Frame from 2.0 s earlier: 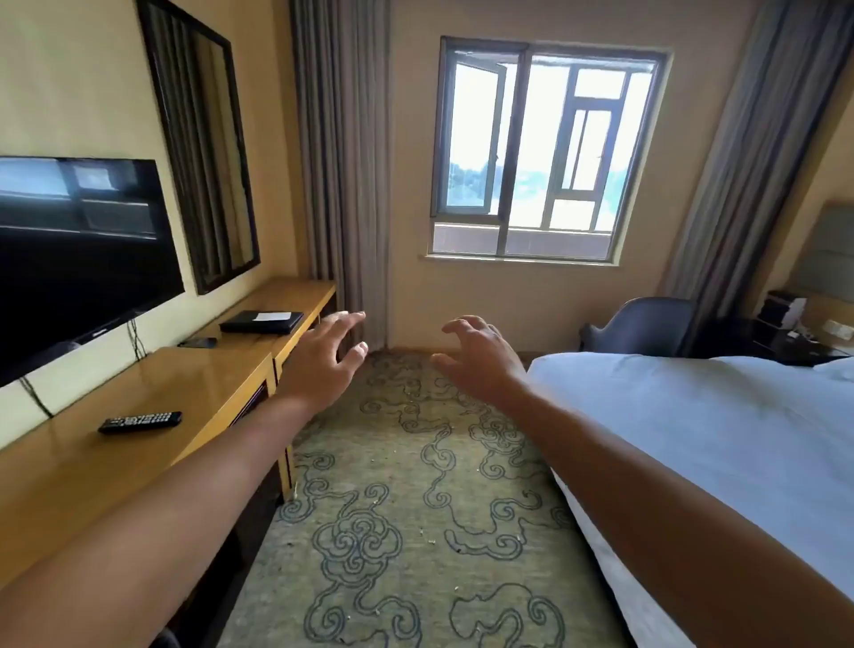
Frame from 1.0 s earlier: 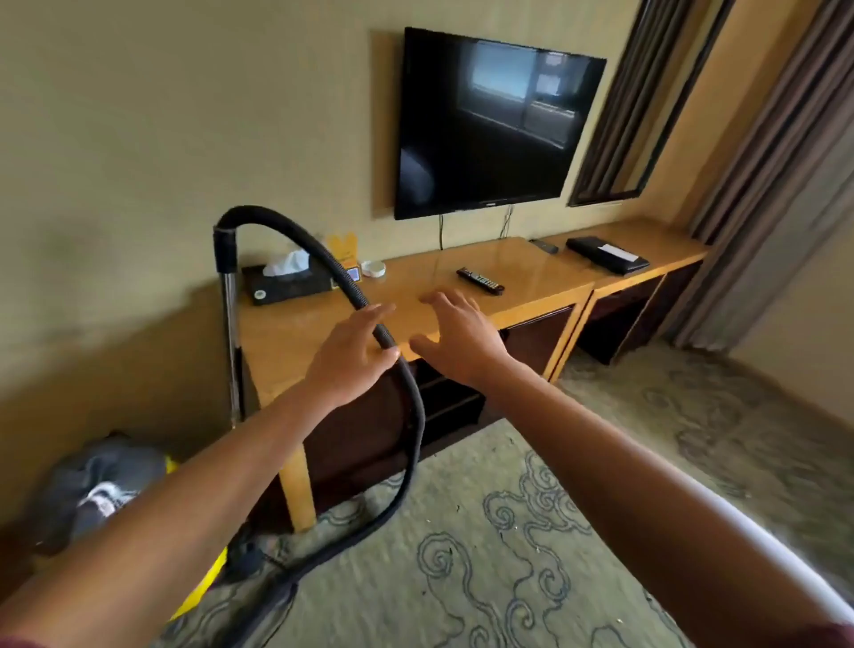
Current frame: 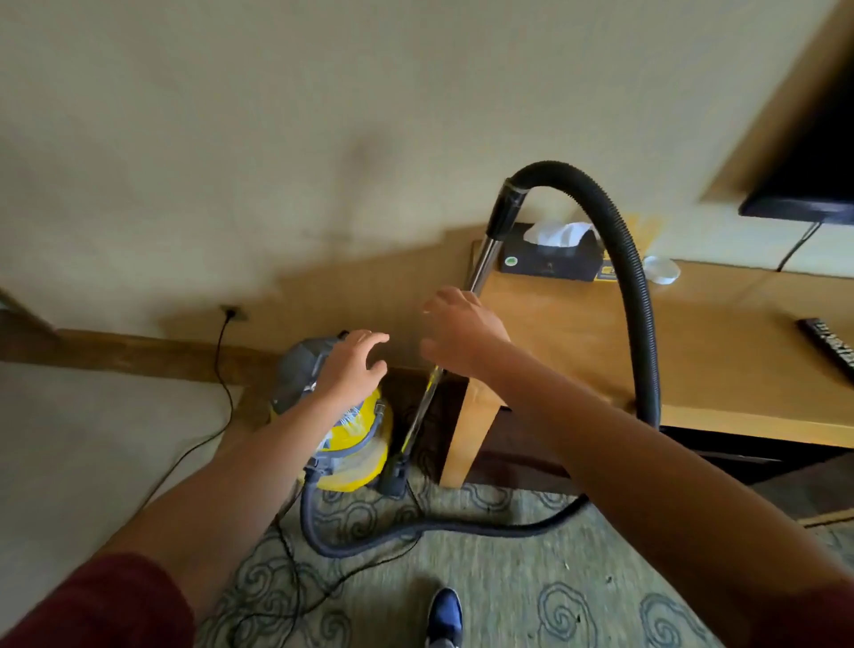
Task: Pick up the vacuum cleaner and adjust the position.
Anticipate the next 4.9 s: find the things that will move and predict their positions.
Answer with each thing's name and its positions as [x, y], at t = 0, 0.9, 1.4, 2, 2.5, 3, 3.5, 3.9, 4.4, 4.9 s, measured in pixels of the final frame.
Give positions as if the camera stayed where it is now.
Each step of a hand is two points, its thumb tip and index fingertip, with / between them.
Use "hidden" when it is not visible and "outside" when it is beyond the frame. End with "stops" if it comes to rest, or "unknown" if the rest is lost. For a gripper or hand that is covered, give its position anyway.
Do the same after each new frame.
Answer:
yellow and grey vacuum cleaner canister: [334, 417] [334, 417] [334, 417] [322, 406] [313, 448] [319, 464] [330, 548] [361, 610] [445, 599] [468, 565]
metal vacuum wand with floor head and hose: [447, 350] [452, 319] [450, 348] [458, 417] [489, 461] [536, 491] [617, 633] outside outside outside
left hand: [379, 363]/[385, 341] [317, 367]/[293, 357] [324, 382]/[310, 374] [321, 363]/[312, 390] [311, 403]/[300, 434] [313, 419]/[304, 451] [331, 498]/[316, 530] [371, 568]/[357, 602] [454, 572]/[444, 592] [484, 533]/[473, 554]
right hand: [423, 341]/[422, 302] [396, 323]/[400, 319] [424, 356]/[426, 357] [435, 422]/[434, 421] [468, 461]/[469, 456] [517, 502]/[539, 490] outside outside outside outside

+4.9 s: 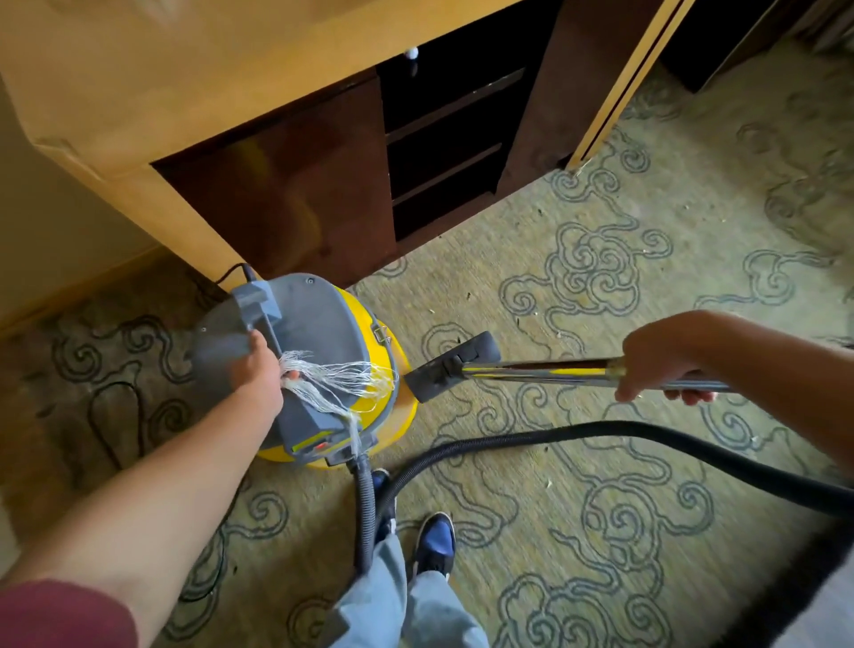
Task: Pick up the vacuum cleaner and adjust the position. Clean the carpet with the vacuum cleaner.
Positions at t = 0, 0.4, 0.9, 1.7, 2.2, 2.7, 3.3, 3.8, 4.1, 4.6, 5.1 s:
yellow and grey vacuum cleaner canister: [300, 370] [298, 352] [301, 342] stops
metal vacuum wand with floor head and hose: [621, 371] [584, 354] [543, 338] [547, 354] [665, 421] [781, 623] outside outside outside outside [460, 623]
left hand: [253, 326]/[271, 356] [272, 313]/[281, 336] [293, 328]/[283, 324] [345, 305]/[319, 288] [496, 373]/[479, 378] [743, 539]/[652, 523] outside outside outside [385, 524]/[402, 481] [337, 419]/[355, 377]
right hand: [625, 393]/[659, 381] [579, 374]/[602, 363] [540, 354]/[556, 351] [546, 369]/[558, 361] [643, 449]/[655, 426] outside unknown

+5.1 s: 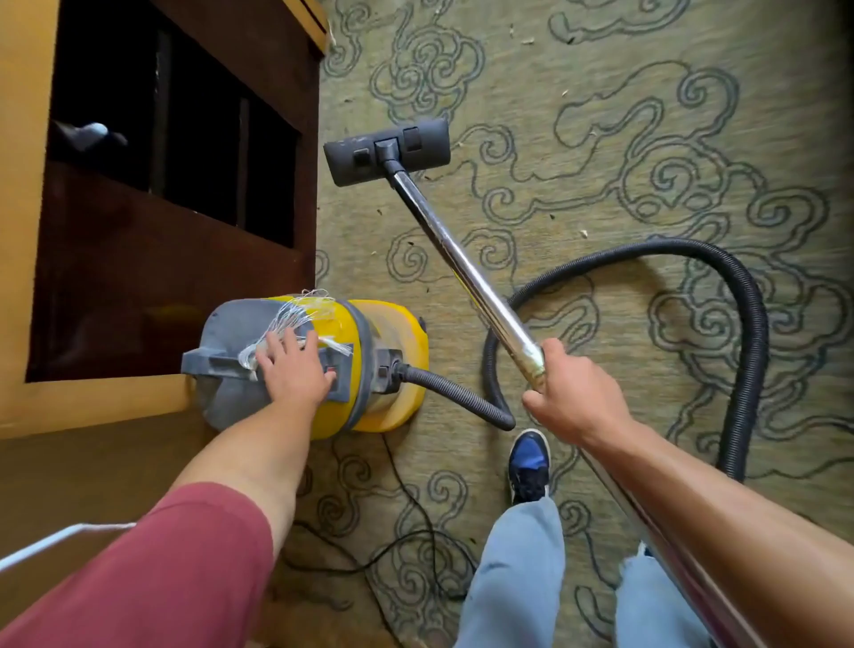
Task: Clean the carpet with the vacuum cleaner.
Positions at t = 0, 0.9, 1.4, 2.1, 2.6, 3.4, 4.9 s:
metal vacuum wand with floor head and hose: [531, 363] [487, 366] [510, 358] hidden hidden [804, 508] [743, 457]
left hand: [334, 370]/[311, 333] [323, 367]/[321, 344] [396, 333]/[364, 311] unknown
right hand: [530, 388]/[545, 361] [487, 390]/[500, 366] [511, 386]/[524, 358] unknown

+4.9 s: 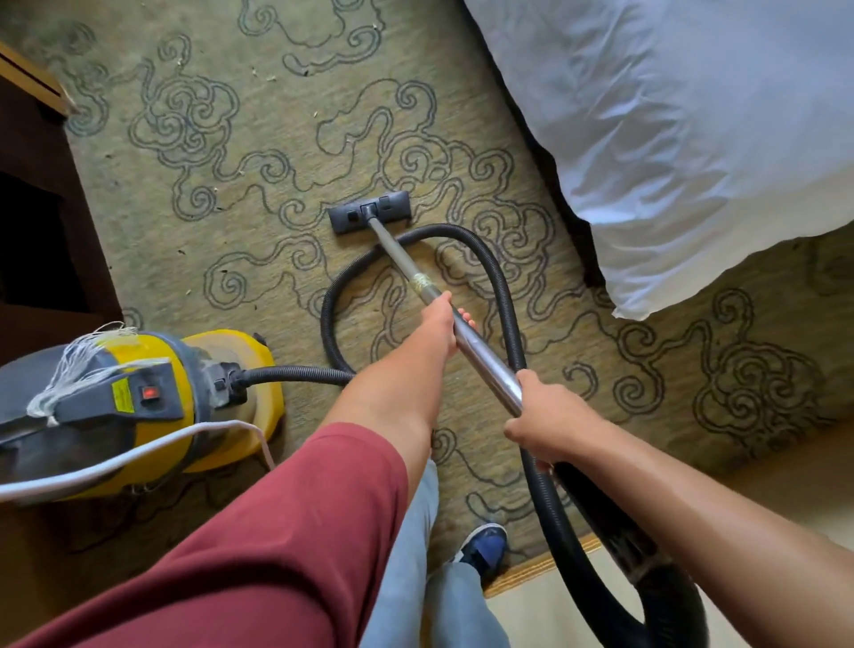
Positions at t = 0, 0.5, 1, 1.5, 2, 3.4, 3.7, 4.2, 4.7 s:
metal vacuum wand with floor head and hose: [427, 290] [379, 221] [314, 101] outside outside outside outside outside outside
left hand: [458, 296]/[463, 310] [409, 233]/[410, 245] [358, 128]/[357, 156] [330, 21]/[335, 40] outside outside outside outside outside
right hand: [521, 421]/[521, 398] [434, 338]/[440, 322] [354, 195]/[369, 189] [331, 46]/[338, 49] outside outside outside outside outside

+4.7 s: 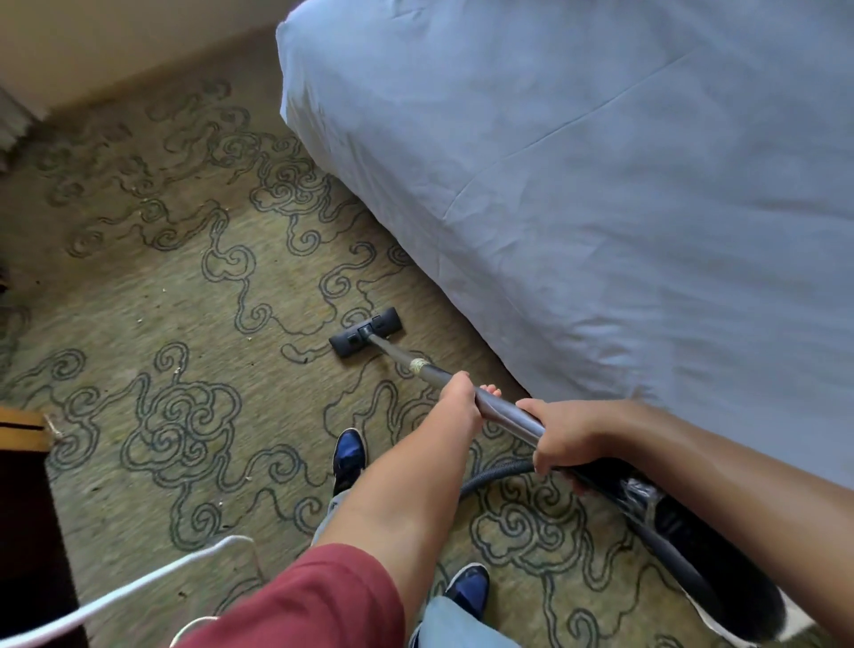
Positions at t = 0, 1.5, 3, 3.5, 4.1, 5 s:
metal vacuum wand with floor head and hose: [420, 367] [480, 380] [266, 343] [196, 302] [113, 260] [178, 226]
left hand: [472, 371]/[485, 386] [532, 385]/[523, 391] [307, 364]/[304, 367] [239, 326]/[237, 335] [162, 283]/[152, 288] [237, 241]/[242, 254]
right hand: [543, 466]/[524, 427] [662, 454]/[598, 400] [341, 396]/[330, 374] [237, 351]/[236, 322] [133, 305]/[143, 292] [235, 225]/[243, 228]

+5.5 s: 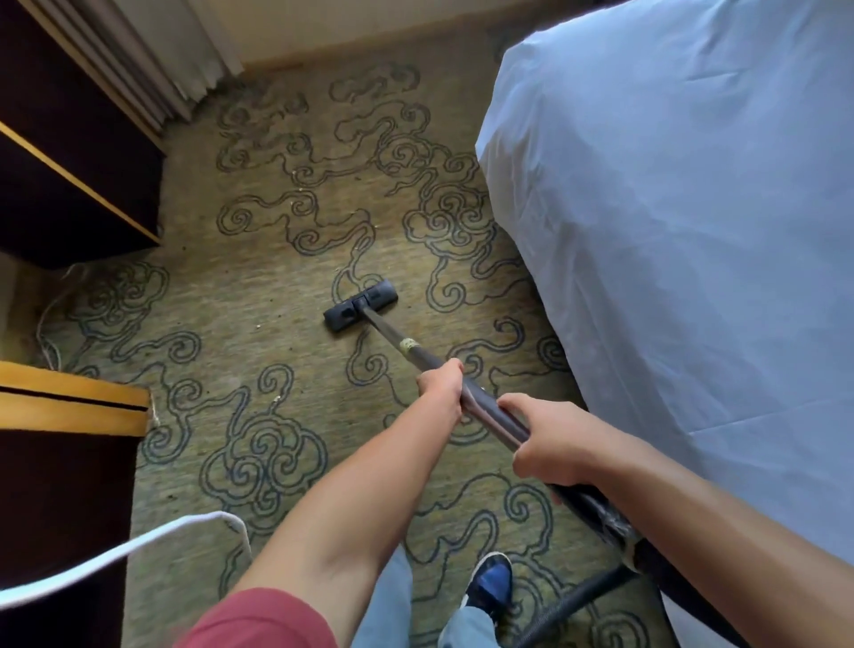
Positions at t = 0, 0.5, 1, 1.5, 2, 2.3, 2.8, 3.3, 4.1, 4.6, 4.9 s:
metal vacuum wand with floor head and hose: [411, 349] [372, 272] [337, 203] [292, 140] [294, 118] [342, 136] [419, 283] [473, 370] [326, 223] [359, 281] [403, 352]
left hand: [466, 369]/[454, 376] [414, 304]/[411, 311] [371, 244]/[366, 247] [326, 174]/[315, 187] [337, 151]/[329, 148] [399, 171]/[390, 188] [490, 343]/[473, 338] [533, 393]/[520, 407] [375, 255]/[378, 264] [415, 306]/[423, 316] [466, 373]/[473, 383]
right hand: [525, 458]/[494, 415] [433, 350]/[434, 328] [370, 262]/[370, 250] [310, 184]/[315, 176] [330, 154]/[331, 149] [401, 165]/[398, 159] [512, 371]/[495, 330] [614, 515]/[569, 442] [384, 276]/[370, 256] [442, 341]/[422, 308] [525, 458]/[487, 395]

